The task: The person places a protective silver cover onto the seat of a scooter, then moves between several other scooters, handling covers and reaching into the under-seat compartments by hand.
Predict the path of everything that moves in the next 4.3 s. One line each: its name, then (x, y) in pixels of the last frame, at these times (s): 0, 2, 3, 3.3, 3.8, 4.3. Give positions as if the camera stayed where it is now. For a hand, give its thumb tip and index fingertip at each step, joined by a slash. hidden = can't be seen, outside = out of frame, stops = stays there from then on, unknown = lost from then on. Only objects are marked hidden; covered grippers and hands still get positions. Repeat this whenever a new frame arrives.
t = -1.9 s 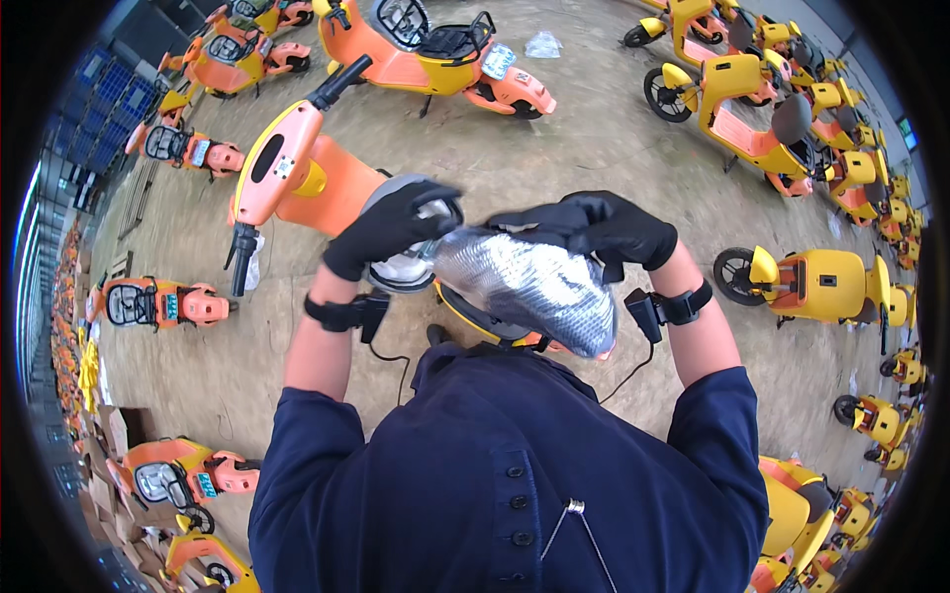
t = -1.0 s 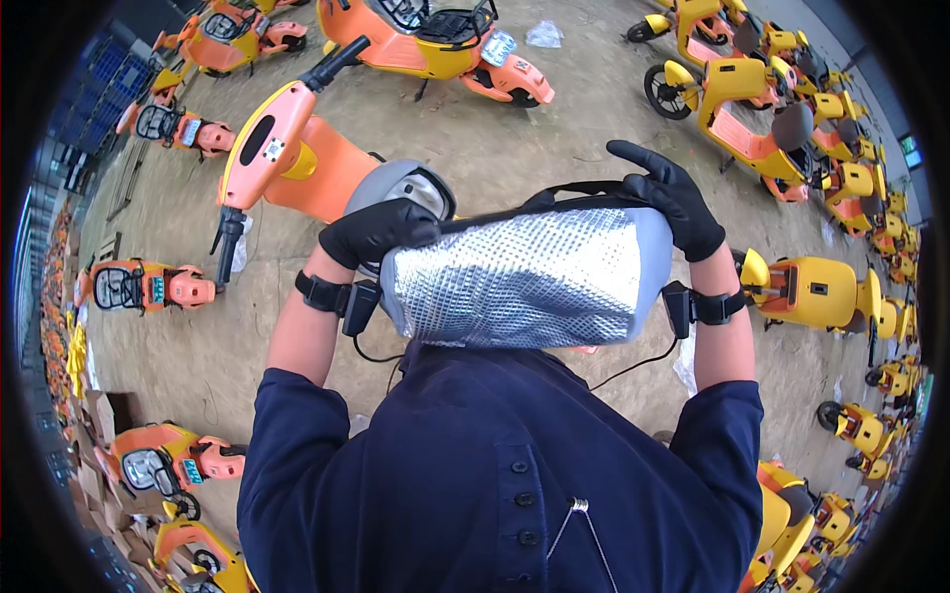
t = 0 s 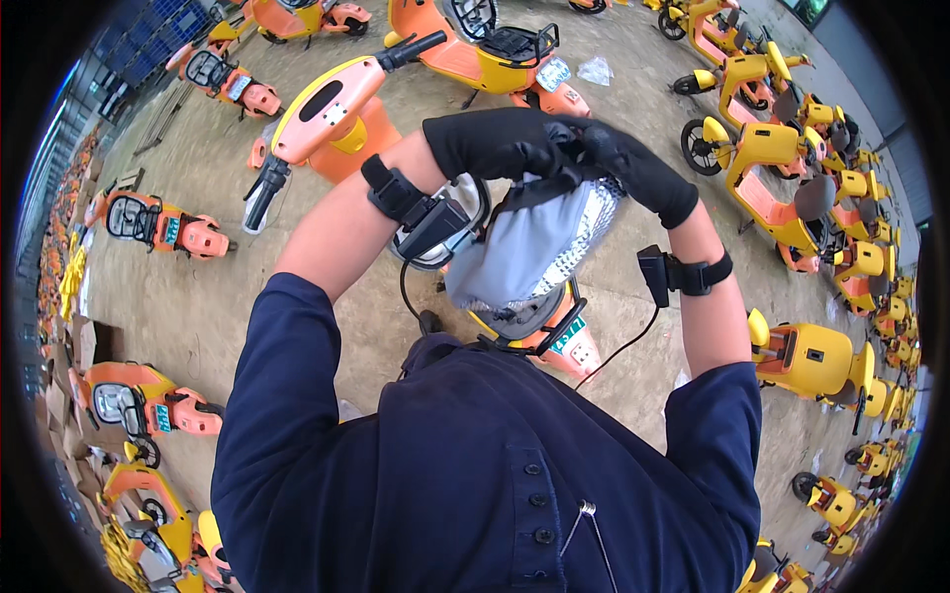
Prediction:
silver and grey seat cover: (534, 240) (484, 118) (433, 233) (417, 240) (420, 304) (427, 322)
left hand: (543, 180)/(556, 176) (413, 173)/(403, 138) (343, 225)/(362, 207) (337, 197)/(354, 185) (395, 316)/(440, 270) (348, 284)/(361, 271)
right hand: (585, 154)/(569, 130) (622, 132)/(576, 110) (563, 201)/(555, 175) (505, 230)/(472, 204) (490, 316)/(474, 267) (507, 269)/(508, 274)

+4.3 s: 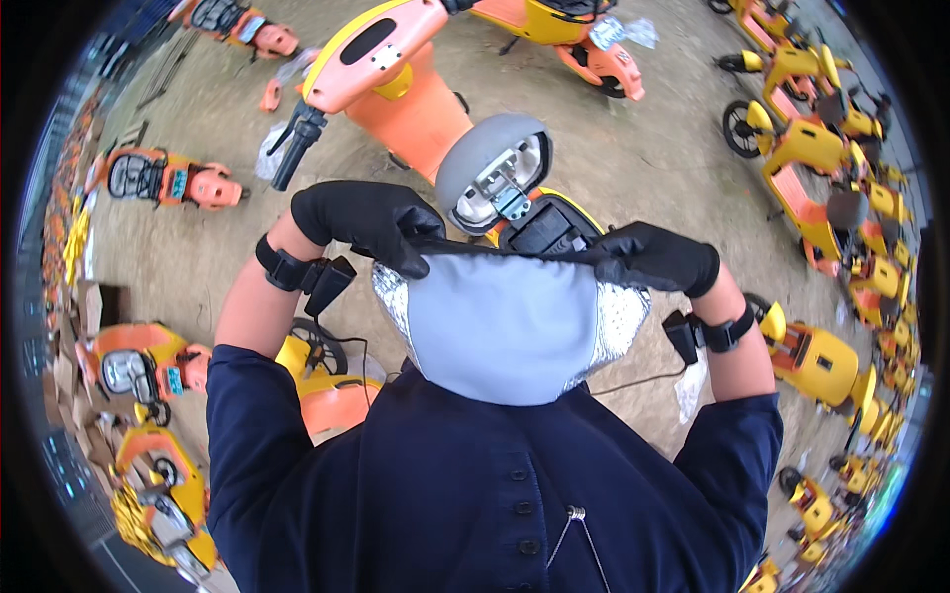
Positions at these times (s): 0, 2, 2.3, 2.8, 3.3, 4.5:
silver and grey seat cover: (508, 319) (579, 307) (587, 282) (594, 262) (550, 256) (550, 260)
left hand: (415, 271)/(426, 252) (533, 286)/(535, 275) (523, 252)/(529, 239) (553, 244)/(569, 226) (490, 242)/(493, 244) (481, 229)/(488, 237)
right hand: (601, 269)/(593, 267) (615, 236)/(600, 241) (605, 190)/(593, 201) (633, 219)/(605, 220) (553, 188)/(561, 193) (557, 201)/(561, 207)

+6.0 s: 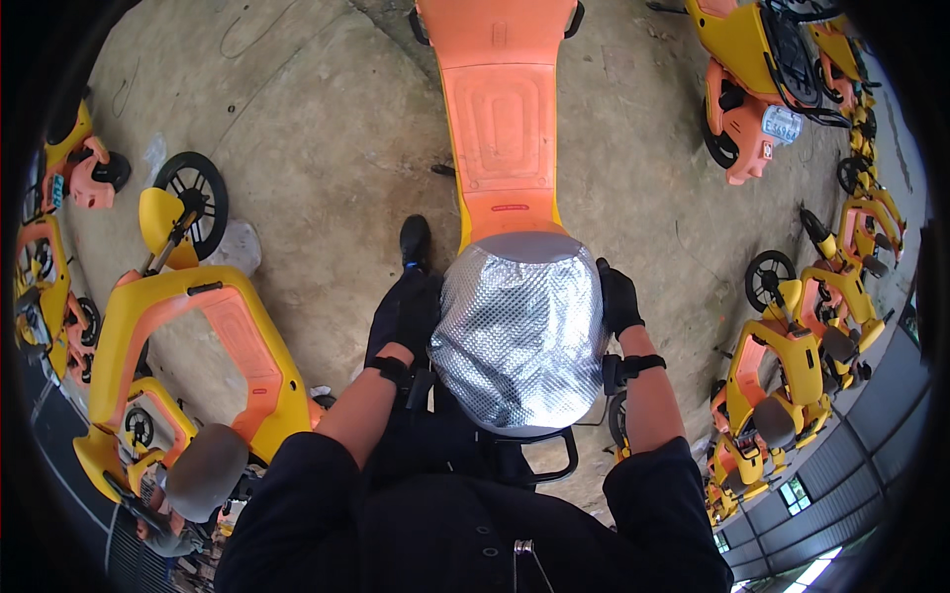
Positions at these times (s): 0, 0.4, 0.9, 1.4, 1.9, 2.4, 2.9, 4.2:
silver and grey seat cover: (520, 332) (528, 339) (517, 321) (504, 311) (510, 319) (519, 321) (504, 318) (510, 315)
left hand: (441, 283)/(441, 286) (436, 285)/(432, 279) (419, 292)/(433, 284) (413, 308)/(428, 295) (424, 296)/(427, 308) (434, 305)/(437, 303) (442, 372)/(436, 337) (455, 384)/(443, 353)
right hand: (599, 269)/(597, 278) (618, 299)/(596, 301) (618, 303)/(594, 299) (607, 303)/(585, 305) (600, 314)/(591, 335) (605, 313)/(594, 337) (604, 306)/(589, 323) (583, 340)/(586, 317)

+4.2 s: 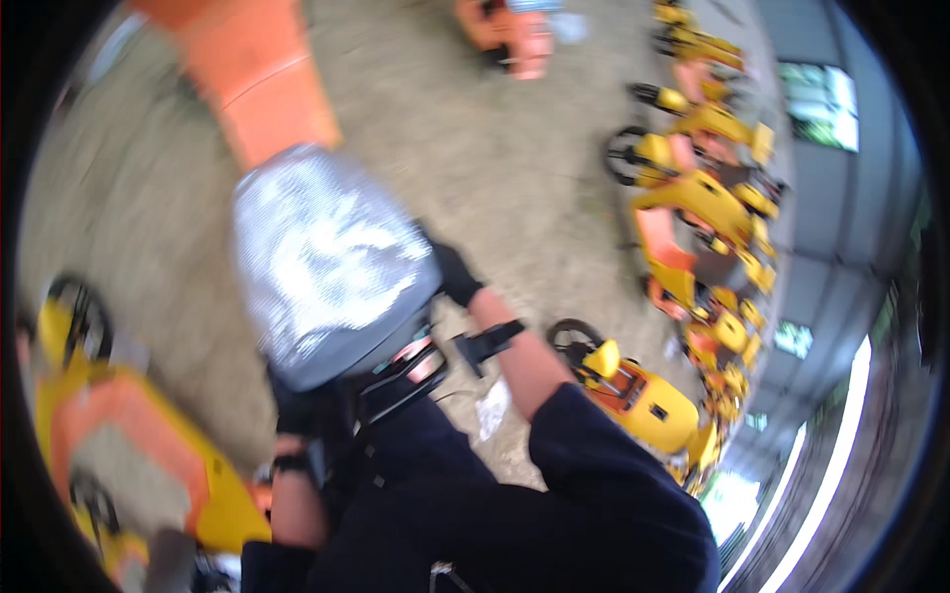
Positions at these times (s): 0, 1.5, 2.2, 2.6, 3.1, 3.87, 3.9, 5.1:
silver and grey seat cover: (332, 264) (341, 247) (343, 246) (350, 248) (338, 242) (333, 246) (335, 246) (333, 267)
left hand: (314, 361)/(292, 336) (317, 364)/(317, 346) (319, 351)/(337, 342) (312, 356)/(320, 336) (279, 324)/(288, 309) (292, 328)/(306, 333) (292, 330)/(305, 332) (301, 359)/(329, 340)
right hand: (423, 256)/(417, 235) (444, 239)/(433, 253) (442, 256)/(443, 231) (456, 240)/(458, 237) (452, 220)/(447, 240) (436, 247)/(435, 225) (438, 249)/(436, 223) (440, 242)/(435, 275)

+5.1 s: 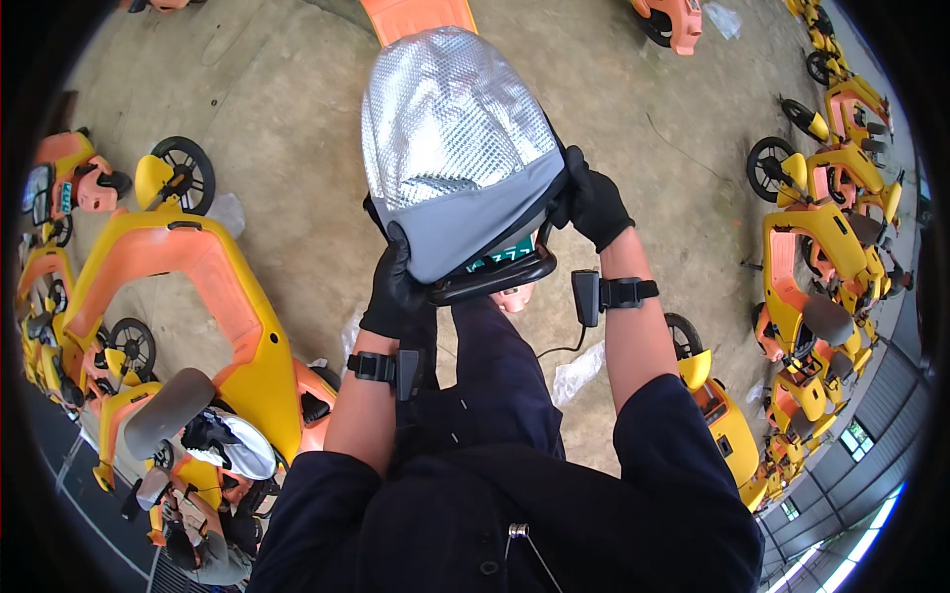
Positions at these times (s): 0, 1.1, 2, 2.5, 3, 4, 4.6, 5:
silver and grey seat cover: (457, 151) (478, 155) (473, 147) (453, 27) outside outside outside outside
grey hinged scooter seat: hidden hidden hidden (476, 60) (395, 31) outside outside outside
left hand: (395, 230)/(431, 224) (411, 246)/(421, 249) (410, 225)/(436, 231) (345, 125)/(370, 151) outside outside outside outside
right hand: (573, 158)/(560, 194) (560, 195)/(572, 163) (588, 153)/(582, 183) (563, 56)/(569, 28) outside (347, 7)/outside (347, 14)/outside (369, 8)/outside

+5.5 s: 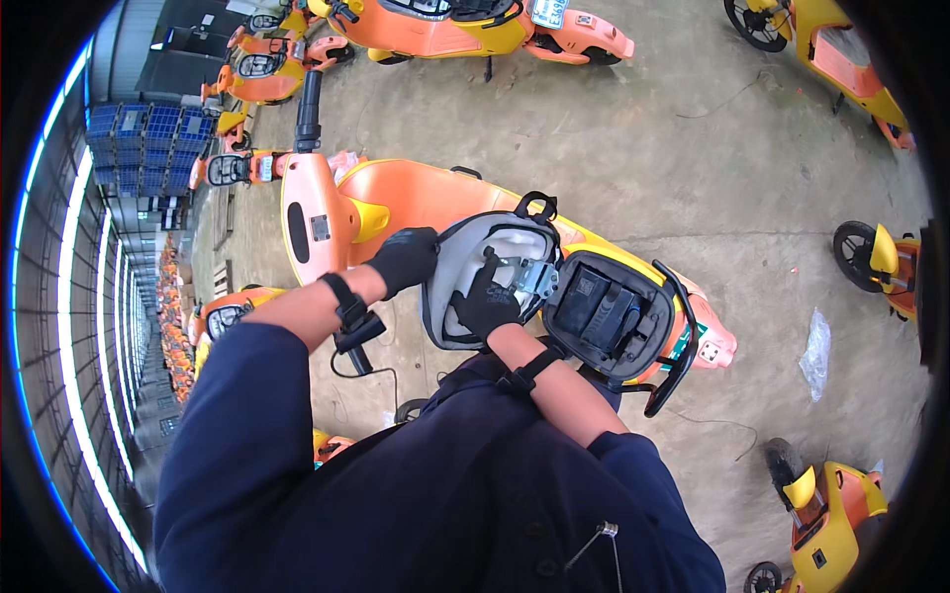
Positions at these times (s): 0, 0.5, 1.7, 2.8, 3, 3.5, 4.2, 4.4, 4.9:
silver and grey seat cover: (463, 240) (454, 243) (460, 236) (490, 231) (466, 235) (452, 260) (478, 258) (491, 250) (467, 256)
grey hinged scooter seat: (487, 276) (483, 278) (484, 275) (490, 280) (489, 275) (492, 276) (518, 271) (517, 270) (500, 263)
left hand: (432, 251)/(430, 249) (436, 243)/(444, 244) (444, 232)/(448, 219) (468, 236)/(479, 218) (444, 239)/(446, 216) (457, 335)/(440, 342) (500, 341)/(493, 345) (504, 331)/(500, 329) (476, 323)/(461, 312)
right hand: (457, 298)/(499, 255) (451, 296)/(496, 257) (452, 295)/(493, 259) (454, 293)/(493, 256) (453, 294)/(492, 255) (461, 293)/(504, 247) (526, 293)/(505, 258) (500, 274)/(518, 243) (488, 263)/(506, 251)

